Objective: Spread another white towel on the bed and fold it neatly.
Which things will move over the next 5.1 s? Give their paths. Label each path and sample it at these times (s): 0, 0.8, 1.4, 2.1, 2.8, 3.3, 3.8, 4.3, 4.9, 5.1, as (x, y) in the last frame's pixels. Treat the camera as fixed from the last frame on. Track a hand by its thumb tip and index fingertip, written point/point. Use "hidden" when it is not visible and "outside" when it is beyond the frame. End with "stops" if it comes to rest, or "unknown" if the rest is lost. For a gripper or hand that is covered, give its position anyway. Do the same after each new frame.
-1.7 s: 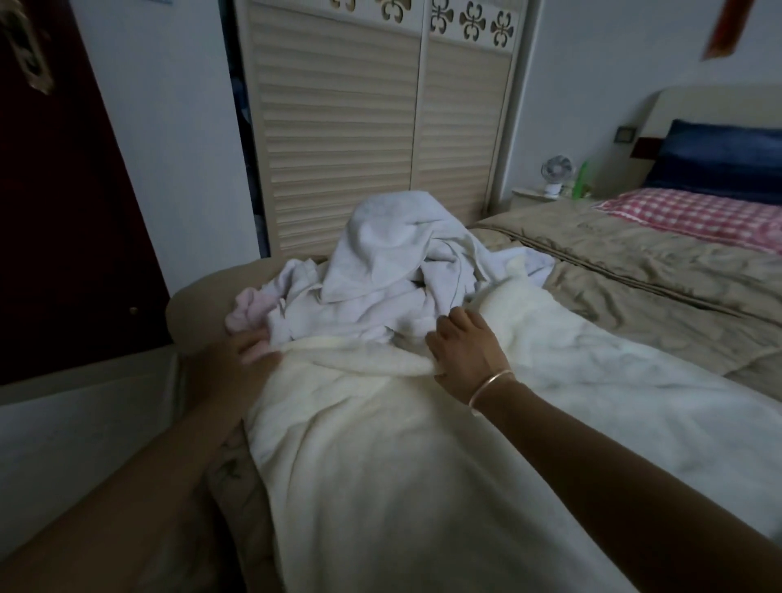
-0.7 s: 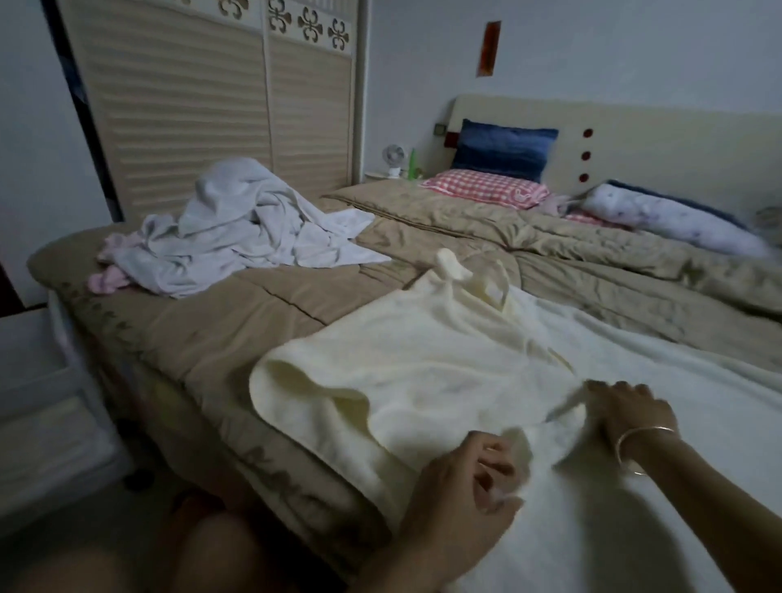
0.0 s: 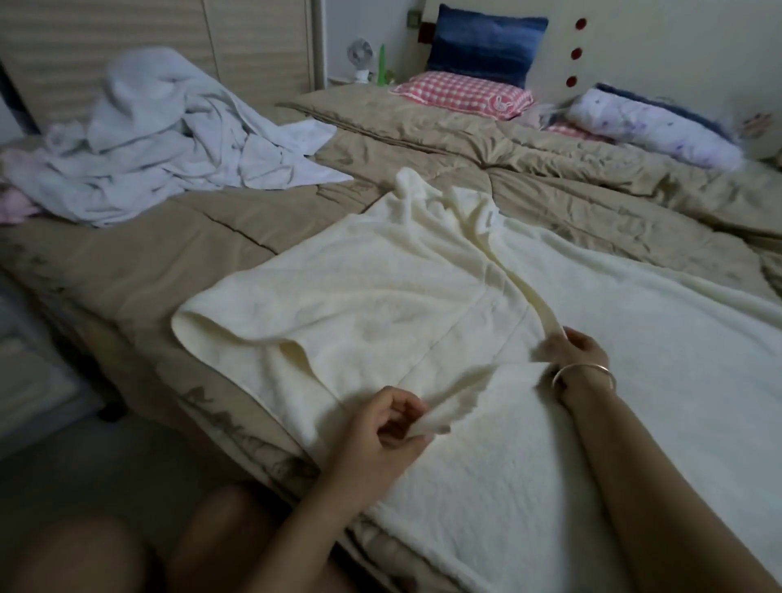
cream-white bath towel: (501, 348) (645, 424) outside outside outside outside (722, 503) (721, 519) (724, 527) outside
left hand: (427, 437)/(422, 417) (726, 591)/(708, 568) outside outside outside (373, 501)/(369, 447) (371, 448)/(342, 434) (311, 476)/(291, 471) (300, 501)/(308, 494) outside/(498, 552)
right hand: (548, 332)/(549, 333) (661, 359)/(644, 358) outside outside outside outside/(556, 568) (481, 531)/(468, 506) (478, 547)/(474, 533) outside outside

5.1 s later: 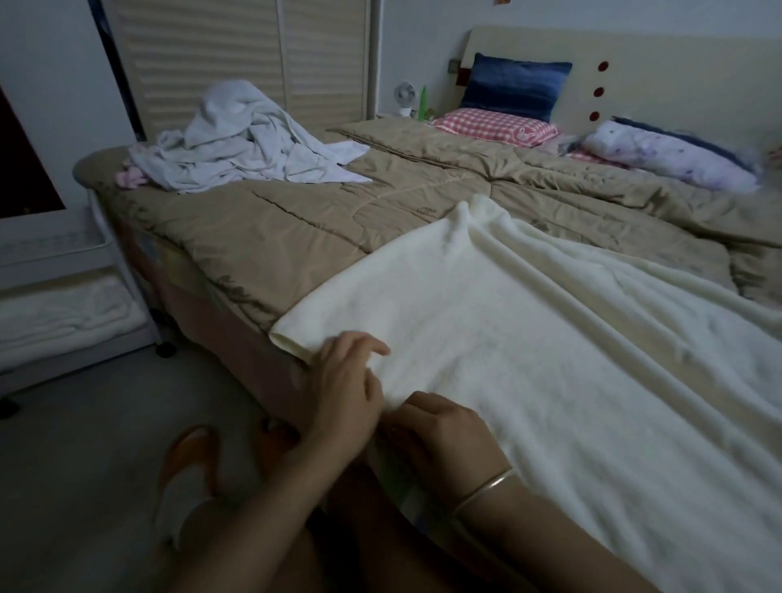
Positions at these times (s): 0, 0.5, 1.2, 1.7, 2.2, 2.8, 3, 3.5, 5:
cream-white bath towel: (538, 361) (629, 403) (678, 430) (678, 430) (621, 394) (626, 397) (628, 397) (744, 450) (585, 342)
left hand: (363, 380)/(387, 354) (457, 448)/(460, 448) (450, 425)/(477, 431) (742, 473)/outside outside outside outside outside (653, 312)/(664, 323)
right hand: (386, 432)/(380, 429) (567, 518)/(564, 518) (637, 497)/(611, 462) outside outside outside outside outside outside

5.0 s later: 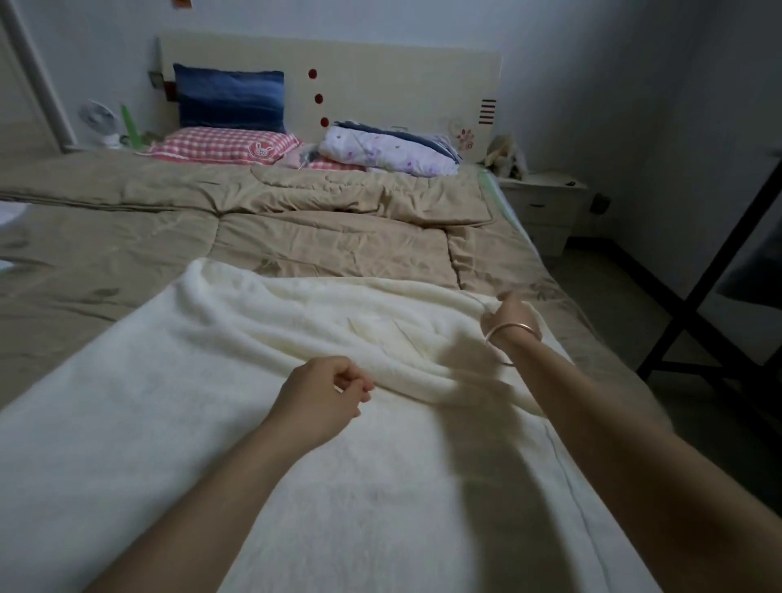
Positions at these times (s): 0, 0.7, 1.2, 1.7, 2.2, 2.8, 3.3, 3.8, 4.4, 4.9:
cream-white bath towel: (312, 434) (350, 399) (364, 378) (357, 374) (362, 376) (361, 380) (360, 382) (355, 387) (353, 409) (341, 430)
left hand: (357, 380)/(370, 389) (407, 361)/(424, 367) (389, 331)/(401, 337) (369, 337)/(377, 322) (419, 355)/(411, 328) (421, 359)/(411, 332) (427, 356)/(415, 332) (428, 355)/(419, 331) (627, 442)/(603, 448) (625, 458)/(594, 472)
right hand: (491, 314)/(500, 298) (517, 287)/(515, 279) (433, 296)/(426, 300) (398, 329)/(410, 338) (527, 287)/(530, 292) (523, 292)/(528, 303) (530, 292)/(536, 302) (528, 289)/(540, 294) (547, 311)/(556, 335) (545, 337)/(554, 336)

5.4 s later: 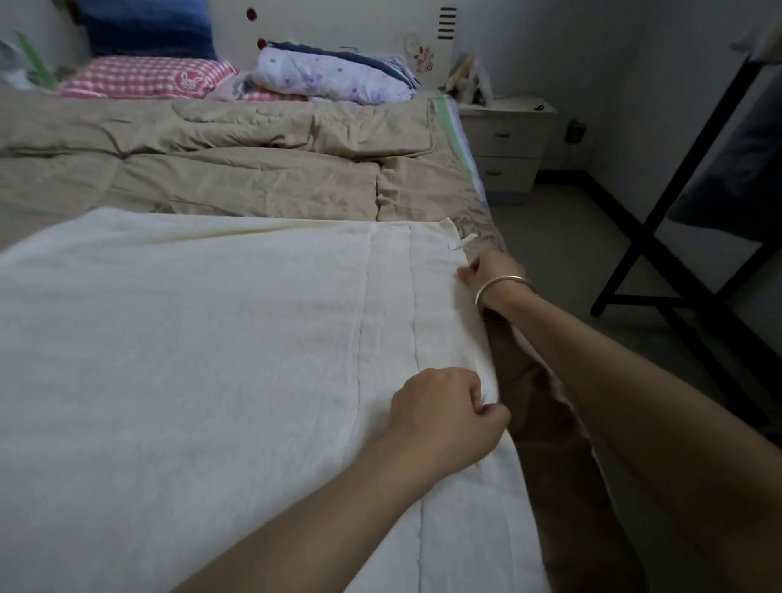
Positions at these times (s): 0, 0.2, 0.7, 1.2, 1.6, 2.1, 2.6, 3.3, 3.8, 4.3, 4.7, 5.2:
cream-white bath towel: (238, 391) (241, 393) (232, 382) (232, 382) (225, 330) (218, 314) (227, 313) (273, 320) (194, 366) (129, 464) (59, 507) (90, 515)
left hand: (496, 398)/(471, 417) (497, 408)/(481, 413) (367, 343)/(393, 334) (12, 335)/(27, 314) (28, 254)/(39, 239) (85, 240)/(63, 228) (92, 224)/(87, 223) (110, 211)/(125, 207) outside outside outside outside
right hand: (459, 266)/(475, 272) (467, 271)/(483, 286) (382, 272)/(386, 257) (203, 255)/(240, 240) (126, 214)/(147, 219) (109, 189)/(116, 190) (112, 202)/(103, 200) (266, 220)/(272, 220) (213, 267)/(204, 255) outside/(23, 515) outside outside

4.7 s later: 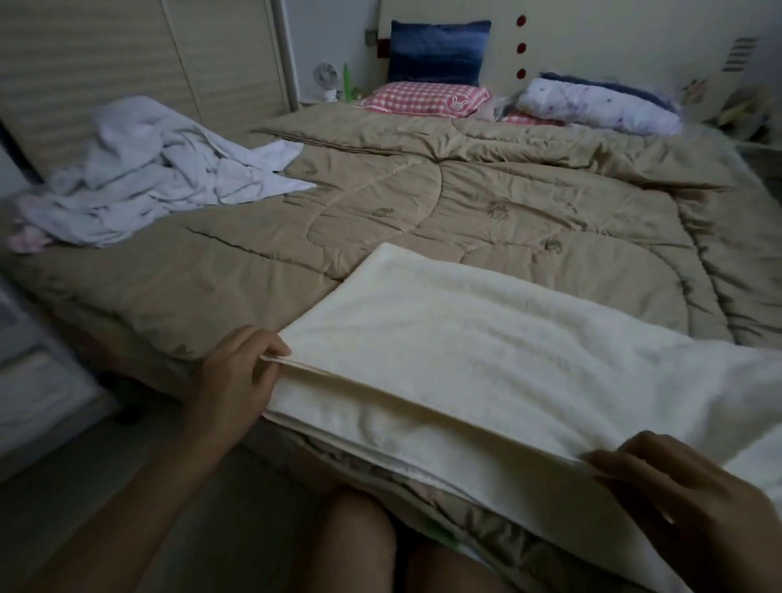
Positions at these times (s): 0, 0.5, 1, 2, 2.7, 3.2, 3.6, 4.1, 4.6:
cream-white bath towel: (513, 385) (524, 398) (544, 403) (545, 397) (560, 400) (557, 404) (550, 403) (543, 401) (466, 385)
left hand: (268, 364)/(283, 357) (269, 430)/(294, 417) (500, 449)/(519, 440) outside outside outside outside outside (476, 363)/(495, 379)
right hand: (610, 469)/(586, 454) (603, 524)/(574, 521) outside/(769, 497) outside outside outside outside outside (538, 406)/(544, 375)

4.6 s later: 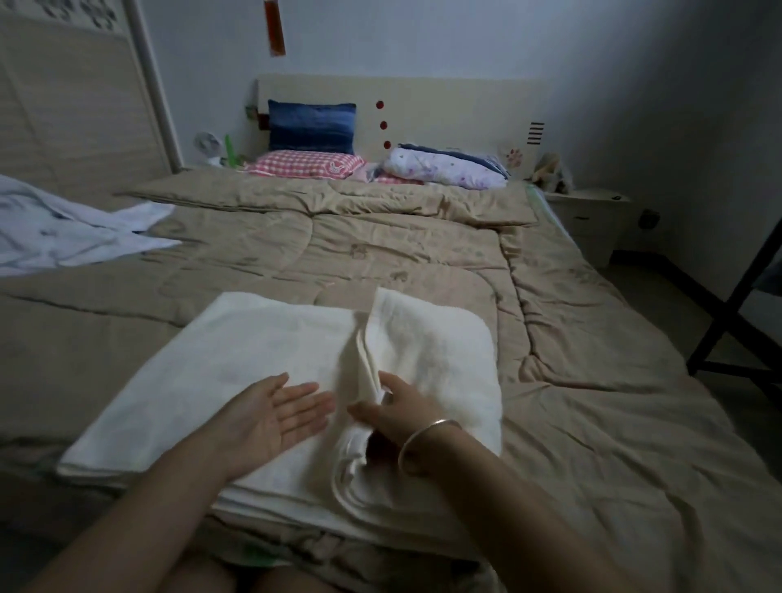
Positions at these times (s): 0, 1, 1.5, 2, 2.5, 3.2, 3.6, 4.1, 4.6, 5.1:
cream-white bath towel: (318, 410) (312, 405) (305, 411) (316, 410) (349, 401) (387, 399) (420, 409) (412, 409) (400, 413) (333, 415)
left hand: (295, 378)/(322, 392) (346, 357)/(342, 357) (326, 420)/(328, 412) (163, 390)/(137, 399) (275, 283)/(296, 303) (372, 327)/(383, 306) (429, 398)/(421, 338) (412, 410)/(394, 347) (372, 396)/(347, 398) (279, 338)/(281, 313)
right hand: (342, 403)/(360, 379) (404, 324)/(406, 291) (385, 358)/(399, 328) (275, 415)/(307, 366) (313, 373)/(330, 346) (448, 340)/(442, 329) (493, 357)/(495, 360) (388, 337)/(404, 306) (406, 320)/(430, 310) (402, 340)/(441, 343)

